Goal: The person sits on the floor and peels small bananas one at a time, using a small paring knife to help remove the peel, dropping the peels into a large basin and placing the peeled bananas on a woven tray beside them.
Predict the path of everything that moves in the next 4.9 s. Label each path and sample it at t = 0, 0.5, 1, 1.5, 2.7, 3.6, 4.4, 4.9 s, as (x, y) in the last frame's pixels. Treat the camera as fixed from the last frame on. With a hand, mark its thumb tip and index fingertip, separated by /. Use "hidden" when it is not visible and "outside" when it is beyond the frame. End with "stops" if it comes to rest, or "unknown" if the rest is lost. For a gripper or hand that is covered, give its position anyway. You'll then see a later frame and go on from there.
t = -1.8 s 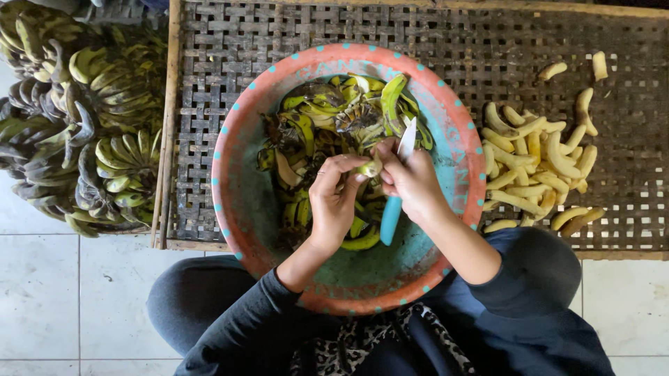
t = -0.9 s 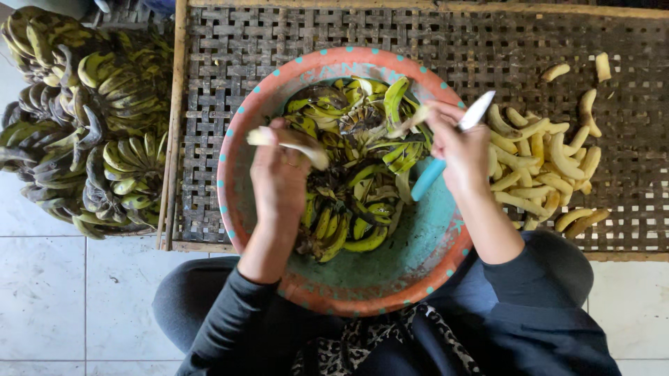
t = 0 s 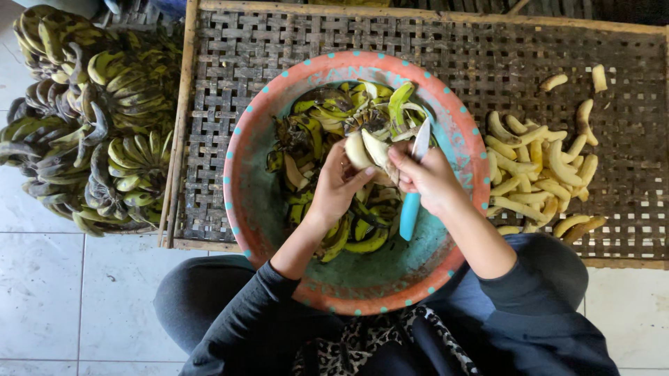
paring knife with blue handle: (415, 180) (478, 185) (546, 191) hidden hidden hidden (410, 196) (413, 198)
small banana: (359, 153) (354, 163) (496, 173) hidden hidden hidden hidden hidden
small banana: hidden hidden hidden (376, 188) (372, 175) (355, 176) (368, 175) (361, 180)
pale narrow banana peel: (380, 155) (404, 122) stops
left hand: (373, 168)/(361, 137) (346, 158)/(354, 149) (370, 185)/(358, 163) (381, 195)/(380, 175) (369, 190)/(376, 173) (344, 171)/(346, 149) (374, 185)/(366, 157) (357, 177)/(366, 162)
right hand: (394, 153)/(393, 159) (379, 173)/(386, 144) (505, 184)/(500, 172) (438, 196)/(454, 160) (388, 182)/(393, 188) (371, 180)/(377, 167) (394, 162)/(389, 171) (397, 164)/(394, 170)

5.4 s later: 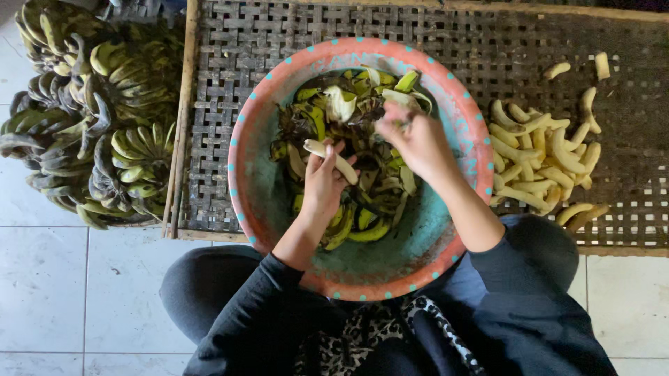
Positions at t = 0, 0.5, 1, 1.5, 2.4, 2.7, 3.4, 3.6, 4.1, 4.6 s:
paring knife with blue handle: (475, 154) (540, 126) (528, 165) (460, 205) (461, 213) (439, 176) hidden hidden hidden hidden
small banana: (332, 160) (524, 134) hidden hidden hidden hidden hidden hidden hidden hidden
small banana: hidden hidden hidden hidden (385, 177) (401, 178) (368, 163) (361, 162) (372, 183) (370, 168)
left hand: (327, 149)/(328, 139) (373, 214)/(385, 192) (359, 210)/(375, 192) (359, 210)/(374, 194) (380, 178)/(383, 163) (387, 172)/(401, 155) (366, 165)/(372, 159) (369, 171)/(366, 154) (372, 179)/(381, 164) (375, 177)/(372, 162)
right hand: (382, 122)/(389, 106) (508, 150)/(530, 138) (518, 126)/(518, 124) (431, 195)/(435, 186) (440, 199)/(437, 193) (430, 181)/(446, 157) (394, 197)/(403, 172) (384, 189)/(393, 170) (417, 162)/(423, 147) (384, 164)/(398, 134)

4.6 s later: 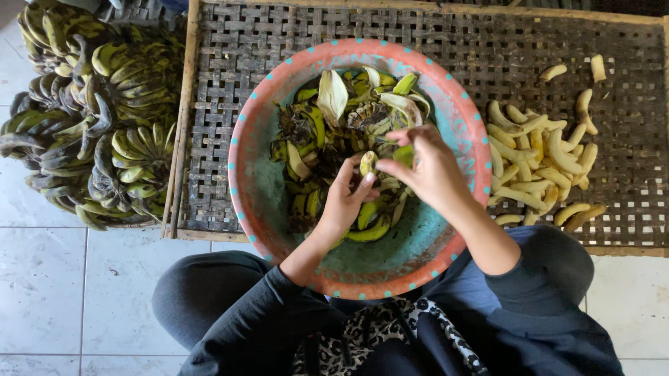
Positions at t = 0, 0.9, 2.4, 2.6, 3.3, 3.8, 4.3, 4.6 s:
paring knife with blue handle: hidden (421, 161) (388, 159) (382, 170) (406, 161) (408, 163) (378, 144) (483, 156)
small banana: (368, 167) (370, 166) (342, 151) (341, 157) (362, 153) (363, 166) (357, 154) (455, 150)
brownish banana peel: hidden hidden hidden hidden (375, 156) (377, 151) (380, 97) hidden
left hand: (372, 176)/(370, 161) (380, 172)/(377, 155) (353, 152)/(352, 154) (344, 151)/(347, 150) (361, 151)/(364, 131) (368, 158)/(364, 136) (344, 142)/(362, 142) (395, 183)/(387, 168)
right hand: (382, 163)/(395, 133) (390, 158)/(391, 151) (365, 169)/(375, 158) (365, 173)/(368, 164) (387, 145)/(389, 149) (398, 142)/(386, 145) (364, 163)/(374, 152) (459, 153)/(453, 148)

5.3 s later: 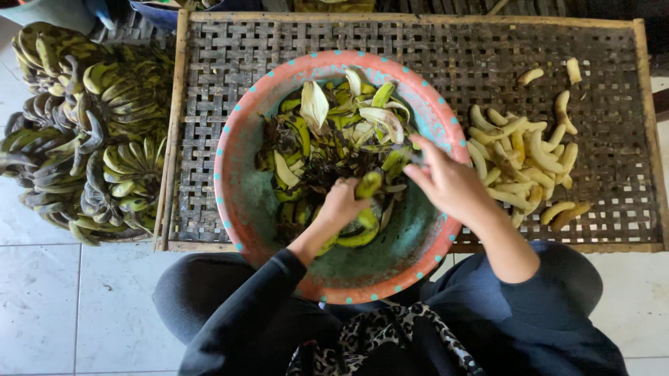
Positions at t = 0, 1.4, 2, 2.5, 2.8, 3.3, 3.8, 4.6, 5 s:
paring knife with blue handle: (415, 159) hidden (392, 167) (402, 167) (406, 166) (498, 131) (605, 176) (436, 159) hidden
small banana: (367, 195) (336, 174) (359, 172) (354, 183) (328, 173) (414, 125) (496, 164) stops
small banana: hidden hidden hidden hidden hidden hidden hidden (362, 214) (371, 182)
left hand: (369, 200)/(359, 181) (334, 170)/(336, 151) (352, 167)/(366, 160) (344, 165)/(364, 174) (299, 149)/(328, 146) (342, 149)/(370, 143) (380, 227)/(367, 215) (379, 255)/(360, 243) (353, 166)/(373, 166)
right hand: (409, 171)/(417, 139) (441, 129)/(442, 121) (364, 173)/(364, 151) (373, 173)/(367, 164) (390, 151)/(385, 155) (485, 110)/(490, 109) (581, 62)/(585, 58) (412, 154)/(417, 132) (412, 154)/(412, 129)

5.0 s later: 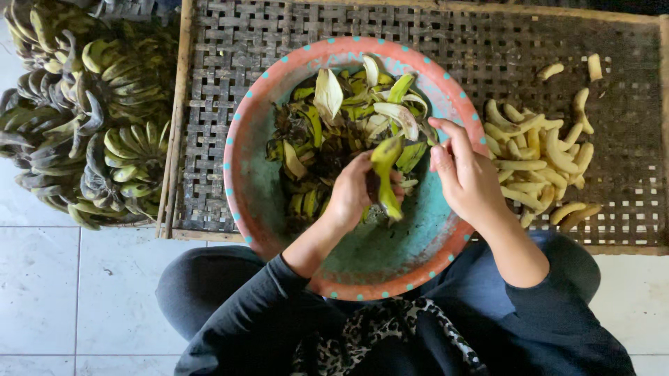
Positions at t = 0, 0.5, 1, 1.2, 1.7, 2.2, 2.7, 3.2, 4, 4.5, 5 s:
paring knife with blue handle: hidden hidden hidden hidden hidden (423, 167) (431, 162) (471, 145) (455, 148) (447, 149) (582, 144)
small banana: (385, 175) (355, 157) (331, 168) (338, 155) (351, 175) (382, 165) (359, 170) (336, 127) (313, 96) (424, 137) (553, 160)
left hand: (367, 159)/(387, 159) (344, 148)/(362, 146) (328, 170)/(326, 162) (337, 153)/(335, 139) (347, 159)/(356, 152) (381, 166)/(388, 147) (341, 152)/(367, 151) (314, 122)/(331, 107) (318, 114)/(303, 93) (422, 152)/(413, 124) (340, 221)/(344, 203)
right hand: (434, 149)/(435, 123) (377, 189)/(378, 159) (369, 178)/(376, 165) (367, 177)/(374, 171) (454, 133)/(454, 125) (391, 171)/(394, 151) (397, 170)/(400, 162) (428, 152)/(434, 141) (422, 150)/(426, 141) (414, 160)/(425, 142) (553, 162)/(569, 156)

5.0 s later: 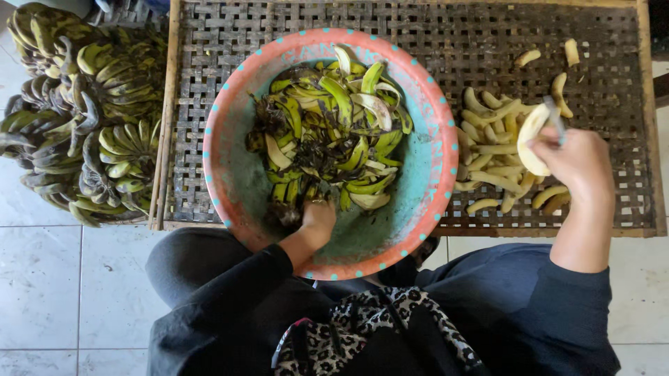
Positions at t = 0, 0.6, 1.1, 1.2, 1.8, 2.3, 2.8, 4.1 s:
paring knife with blue handle: (557, 123) (547, 111) (491, 128) (467, 119) (459, 132) (374, 114) (309, 171) (318, 171)
large orange and teal basin: (330, 154) (330, 154) (330, 154) (331, 155) (318, 148) (255, 153) (246, 153) (246, 153)
small banana: hidden hidden (346, 222) (344, 205) (332, 204) (291, 211) (268, 182) (238, 179)
left hand: (327, 212)/(331, 194) (324, 227)/(328, 210) (341, 244)/(348, 213) (350, 226)/(343, 208) (340, 221)/(325, 195) (297, 229)/(302, 215) (283, 187)/(266, 160) (252, 185)/(232, 165)
right hand: (529, 143)/(546, 137) (522, 114)/(527, 107) (468, 128)/(473, 118) (457, 132)/(474, 121) (432, 121)/(436, 125) (358, 121)/(369, 122) (304, 181)/(303, 149) (306, 144)/(309, 159)

